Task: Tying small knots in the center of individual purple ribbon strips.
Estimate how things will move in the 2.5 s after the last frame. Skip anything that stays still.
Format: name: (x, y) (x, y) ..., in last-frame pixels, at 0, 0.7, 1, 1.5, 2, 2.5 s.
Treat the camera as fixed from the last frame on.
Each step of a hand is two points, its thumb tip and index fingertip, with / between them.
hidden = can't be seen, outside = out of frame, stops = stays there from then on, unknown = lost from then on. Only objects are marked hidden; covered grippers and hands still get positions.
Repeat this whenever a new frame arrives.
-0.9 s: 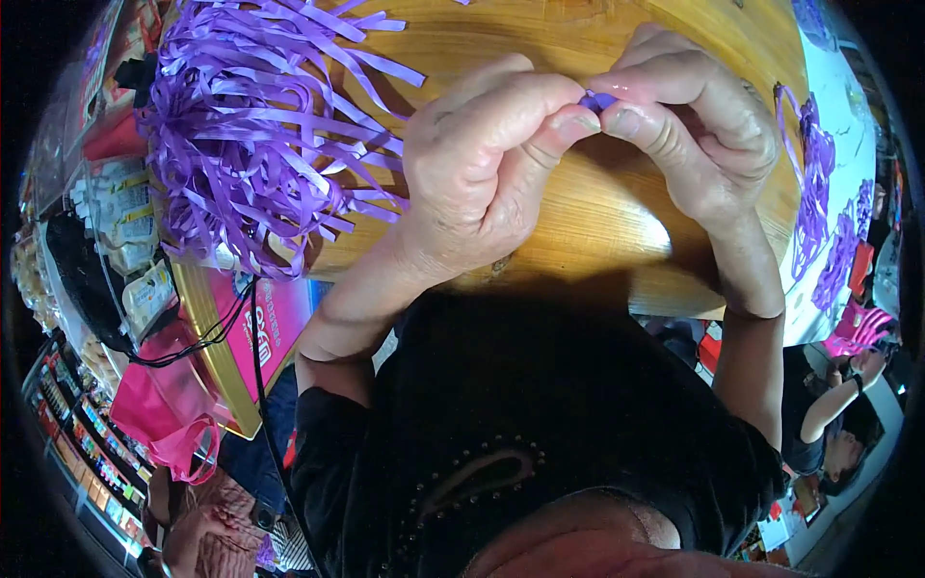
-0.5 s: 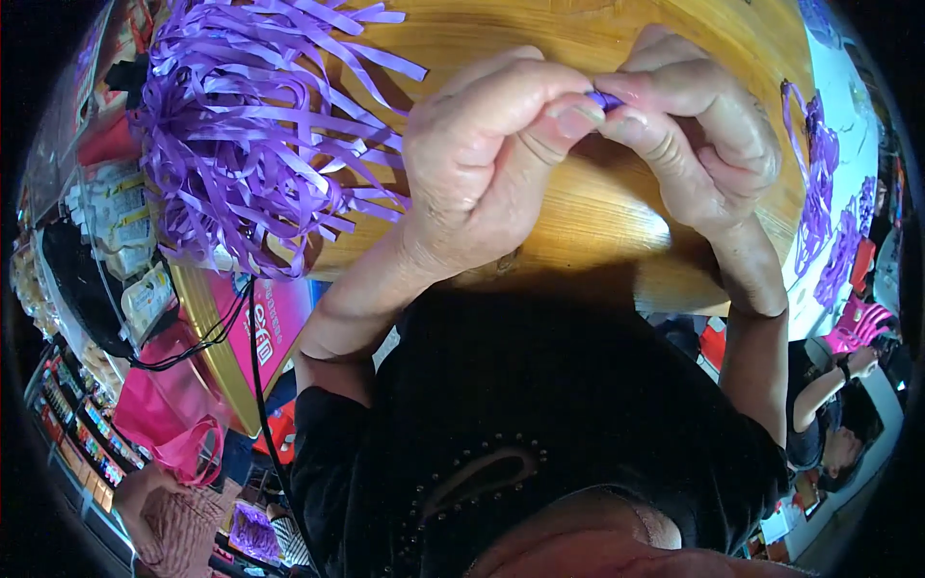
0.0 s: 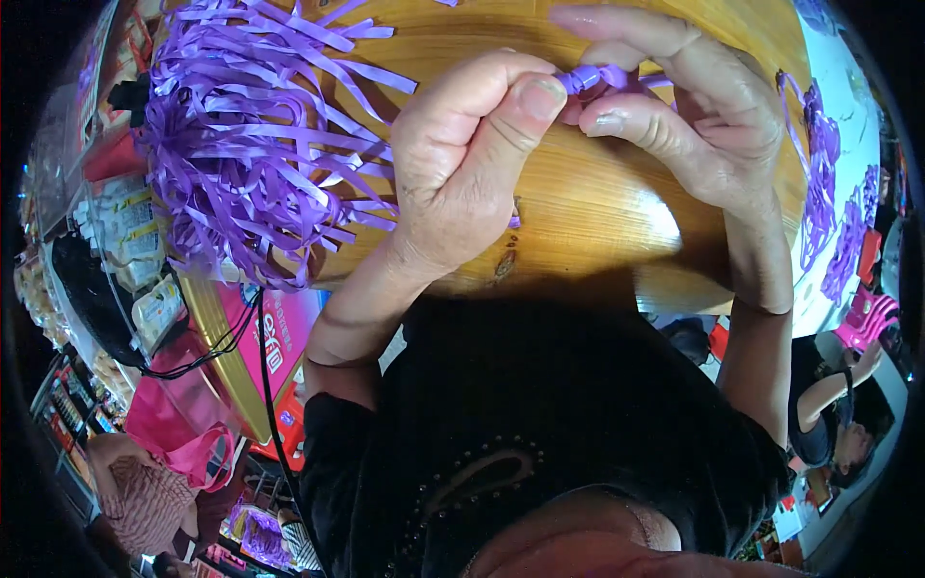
purple ribbon strip: (584, 78) (589, 102) (584, 99) (613, 141) (568, 105) (613, 99)
left hand: (546, 86)/(564, 92) (583, 113)/(571, 100) (584, 117)/(570, 108) (598, 146)/(586, 140) (607, 202)/(594, 199) (597, 117)/(585, 115)
right hand: (613, 108)/(579, 5) (599, 123)/(600, 82) (588, 121)/(591, 91) (604, 179)/(610, 118) (635, 201)/(647, 188) (665, 110)/(614, 125)

